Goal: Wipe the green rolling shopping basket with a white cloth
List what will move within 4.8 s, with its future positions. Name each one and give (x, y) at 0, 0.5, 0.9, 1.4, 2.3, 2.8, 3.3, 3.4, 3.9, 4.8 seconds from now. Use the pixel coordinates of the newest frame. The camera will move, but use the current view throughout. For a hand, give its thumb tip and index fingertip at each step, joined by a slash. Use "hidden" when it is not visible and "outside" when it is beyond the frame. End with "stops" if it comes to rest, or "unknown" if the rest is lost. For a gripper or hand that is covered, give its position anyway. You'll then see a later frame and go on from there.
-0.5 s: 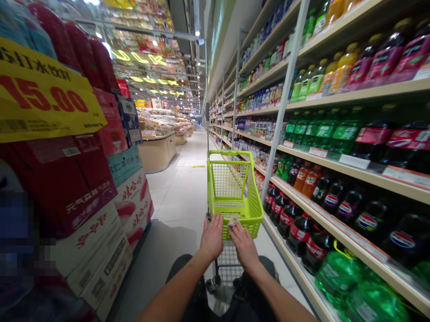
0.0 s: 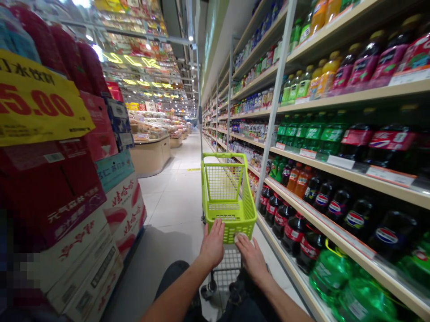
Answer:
green rolling shopping basket: (227, 199) (227, 198) (228, 198) (227, 197) (226, 200) (224, 200) (225, 200) (224, 201) (214, 203) (197, 202)
white cloth: (240, 238) (249, 232) (253, 229) (233, 217) (230, 219) (224, 219) (246, 219) (250, 218) (236, 229) (225, 232)
left hand: (220, 245)/(223, 223) (223, 244)/(227, 223) (217, 240)/(221, 220) (215, 242)/(219, 221) (208, 243)/(215, 223) (205, 239)/(210, 220) (217, 237)/(217, 226) (223, 240)/(223, 228) (220, 234)/(227, 215) (207, 234)/(214, 209)
right hand: (248, 247)/(234, 237) (257, 242)/(245, 231) (259, 238)/(250, 227) (243, 230)/(233, 220) (239, 234)/(227, 223) (233, 232)/(221, 222) (256, 225)/(247, 215) (261, 222)/(253, 213) (247, 242)/(236, 227) (232, 244)/(220, 234)

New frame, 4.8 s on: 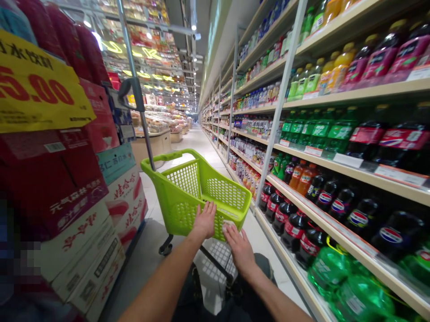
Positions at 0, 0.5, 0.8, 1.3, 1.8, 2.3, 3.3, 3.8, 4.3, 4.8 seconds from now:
white cloth: (228, 228) (232, 217) (227, 224) (218, 210) (212, 207) (197, 218) (154, 198) (185, 204) (209, 219) (224, 218)
left hand: (209, 229)/(216, 205) (209, 225)/(215, 202) (209, 227)/(215, 205) (199, 220)/(204, 202) (193, 220)/(197, 200) (176, 217)/(184, 201) (141, 211)/(149, 190) (153, 211)/(162, 194) (185, 216)/(193, 200) (206, 219)/(212, 205)
right hand: (234, 240)/(222, 230) (239, 236)/(229, 223) (234, 232)/(222, 223) (224, 224)/(214, 215) (219, 223)/(208, 215) (202, 225)/(192, 219) (159, 215)/(150, 208) (190, 218)/(181, 211) (214, 225)/(205, 219) (233, 225)/(222, 216)

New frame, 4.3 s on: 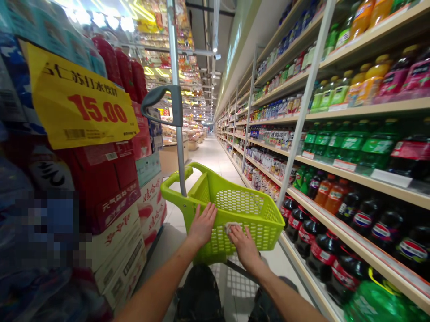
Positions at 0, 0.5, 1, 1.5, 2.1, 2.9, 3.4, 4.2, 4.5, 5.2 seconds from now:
green rolling shopping basket: (224, 215) (224, 211) (224, 212) (222, 212) (222, 212) (229, 215) (239, 220) (241, 219) (239, 218) (234, 217)
white cloth: (231, 229) (247, 230) (266, 226) (279, 221) (265, 216) (267, 217) (262, 218) (219, 203) (227, 205) (226, 206)
left hand: (210, 223)/(217, 209) (230, 228)/(235, 215) (244, 233)/(248, 218) (250, 237)/(254, 220) (229, 233)/(230, 211) (243, 241)/(242, 215) (235, 230)/(239, 210) (199, 210)/(201, 192) (198, 212)/(200, 193) (196, 210)/(197, 193)
right hand: (237, 236)/(227, 228) (257, 239)/(244, 228) (274, 237)/(264, 226) (288, 238)/(277, 226) (267, 225)/(259, 215) (277, 224)/(269, 213) (270, 224)/(265, 213) (224, 211)/(218, 199) (233, 212)/(227, 202) (234, 215)/(225, 204)

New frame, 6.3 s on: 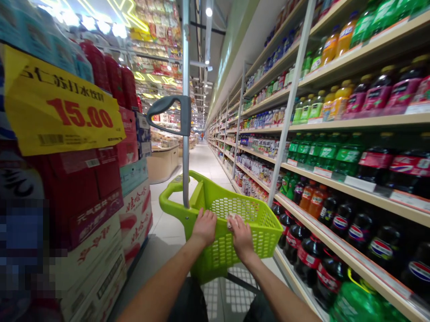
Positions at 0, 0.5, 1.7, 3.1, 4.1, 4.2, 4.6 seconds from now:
white cloth: (232, 221) (248, 224) (252, 225) (203, 216) (253, 224) (235, 225) (273, 226)
left hand: (214, 232)/(217, 217) (213, 234)/(216, 218) (213, 235)/(215, 220) (177, 219)/(180, 201) (181, 221)/(185, 204) stops
right hand: (238, 231)/(230, 220) (253, 236)/(242, 225) (262, 236)/(252, 224) (210, 225)/(202, 213) (258, 233)/(251, 222) (245, 232)/(236, 221) (280, 233)/(274, 225)

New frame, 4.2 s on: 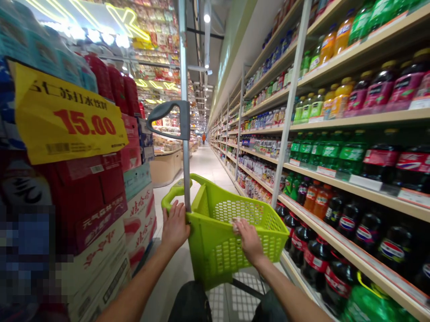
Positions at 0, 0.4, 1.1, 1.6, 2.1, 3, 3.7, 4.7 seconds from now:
white cloth: (238, 226) (276, 228) (236, 225) (188, 150) (187, 162) (200, 232) (193, 240) (222, 222)
left hand: (184, 224)/(187, 206) (185, 223)/(188, 206) (188, 224)/(191, 207) (192, 229)/(195, 207) (191, 230)/(195, 207) (172, 229)/(175, 205) (178, 229)/(186, 209) (204, 231)/(210, 213)
right hand: (247, 234)/(238, 222) (284, 235)/(277, 227) (241, 231)/(235, 220) (195, 168)/(184, 159) (195, 180)/(184, 171) (203, 250)/(198, 244) (198, 252)/(193, 246) (232, 229)/(224, 219)

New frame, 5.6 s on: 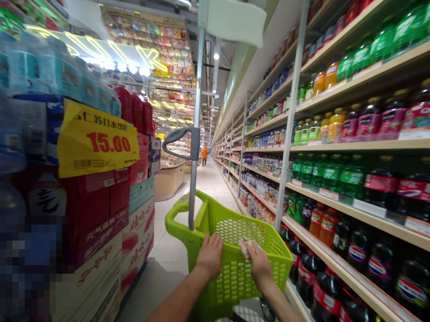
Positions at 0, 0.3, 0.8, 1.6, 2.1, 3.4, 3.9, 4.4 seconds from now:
green rolling shopping basket: (228, 253) (228, 254) (228, 252) (230, 253) (231, 254) (234, 243) (231, 246) (227, 248)
white cloth: (247, 248) (256, 249) (274, 253) (226, 245) (205, 212) (232, 235) (243, 233) (256, 233)
left hand: (221, 264)/(223, 240) (221, 265)/(225, 241) (226, 268)/(229, 243) (210, 258)/(217, 234) (184, 237)/(190, 227) (212, 243)/(213, 231) (231, 251)/(227, 230) (234, 253)/(232, 226)
right hand: (253, 257)/(243, 245) (264, 260)/(254, 248) (280, 265)/(269, 252) (240, 255)/(230, 243) (216, 223)/(206, 211) (236, 248)/(227, 236) (250, 246)/(239, 234) (266, 241)/(257, 232)

